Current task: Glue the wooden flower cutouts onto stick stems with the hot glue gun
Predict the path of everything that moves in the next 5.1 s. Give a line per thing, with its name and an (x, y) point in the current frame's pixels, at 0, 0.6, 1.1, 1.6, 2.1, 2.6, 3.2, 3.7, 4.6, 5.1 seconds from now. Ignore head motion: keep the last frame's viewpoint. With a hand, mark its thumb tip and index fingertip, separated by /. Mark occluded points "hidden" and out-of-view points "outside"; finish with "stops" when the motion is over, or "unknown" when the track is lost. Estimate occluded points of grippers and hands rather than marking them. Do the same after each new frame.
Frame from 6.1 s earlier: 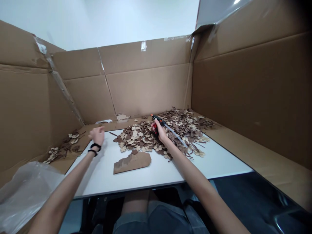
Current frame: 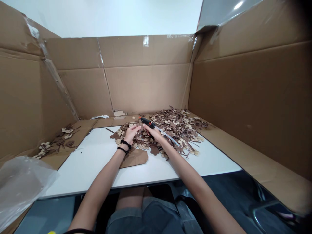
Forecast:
black hot glue gun: hidden (148, 123) (148, 123) (152, 120) (152, 120) (159, 118) (159, 119) (158, 119) (150, 124) (146, 127)
wooden flower cutout: (141, 127) (142, 127) (142, 128) (138, 128) (93, 131) hidden hidden hidden hidden hidden
thin wooden stick stem: (140, 131) (140, 131) (140, 131) (137, 129) (93, 124) hidden hidden hidden hidden hidden
wooden flower cutout: hidden hidden hidden hidden hidden hidden hidden (145, 132) (134, 124) (135, 124)
left hand: (142, 127)/(139, 130) (142, 127)/(140, 129) (142, 127)/(140, 130) (139, 125)/(137, 128) (96, 130)/(95, 132) (106, 127)/(109, 125) (146, 146)/(153, 140) (144, 135)/(146, 130) (133, 127)/(133, 123) (134, 125)/(135, 123)

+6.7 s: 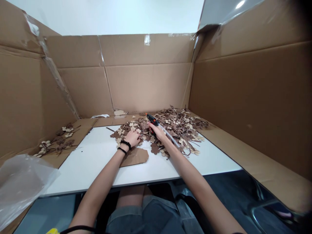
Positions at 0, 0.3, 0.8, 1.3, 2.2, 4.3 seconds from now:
black hot glue gun: (152, 120) (156, 119) (152, 120) (150, 120) (149, 121) (162, 118)
thin wooden stick stem: (140, 135) (138, 128) (141, 129) (141, 131) (141, 130) hidden
left hand: (139, 136)/(141, 138) (140, 127)/(140, 130) (142, 125)/(141, 126) (141, 125)/(139, 128) (144, 126)/(141, 130) (104, 122)/(104, 125)
right hand: (148, 122)/(150, 128) (151, 120)/(151, 123) (147, 123)/(148, 126) (146, 123)/(147, 128) (144, 126)/(143, 124) (156, 118)/(156, 121)

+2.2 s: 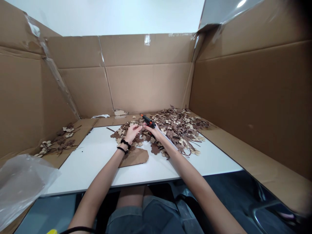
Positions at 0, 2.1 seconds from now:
black hot glue gun: (149, 122) (162, 118)
left hand: (144, 126)/(141, 130) (104, 122)/(104, 125)
right hand: (144, 126)/(143, 125) (157, 118)/(156, 121)

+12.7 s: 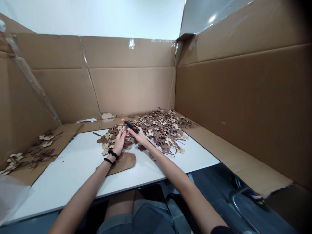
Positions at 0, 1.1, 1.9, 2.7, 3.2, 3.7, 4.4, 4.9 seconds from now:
wooden flower cutout: (126, 132) (121, 132) (119, 132) (120, 131) (120, 131) (124, 132) (126, 132) (129, 131)
thin wooden stick stem: (125, 135) (120, 135) (118, 135) (120, 134) (119, 135) (123, 135) (125, 135) (127, 134)
left hand: (127, 131)/(128, 131) (118, 128)/(119, 130) (119, 128)/(121, 132) (119, 128)/(121, 132) (118, 128)/(120, 134) (124, 131)/(124, 133) (125, 129)/(126, 133) (129, 131)/(129, 132)
right hand: (129, 129)/(131, 132) (135, 124)/(134, 135) (132, 126)/(134, 137) (132, 126)/(136, 135) (132, 127)/(136, 135) (132, 127)/(134, 129) (130, 129)/(132, 130) unknown

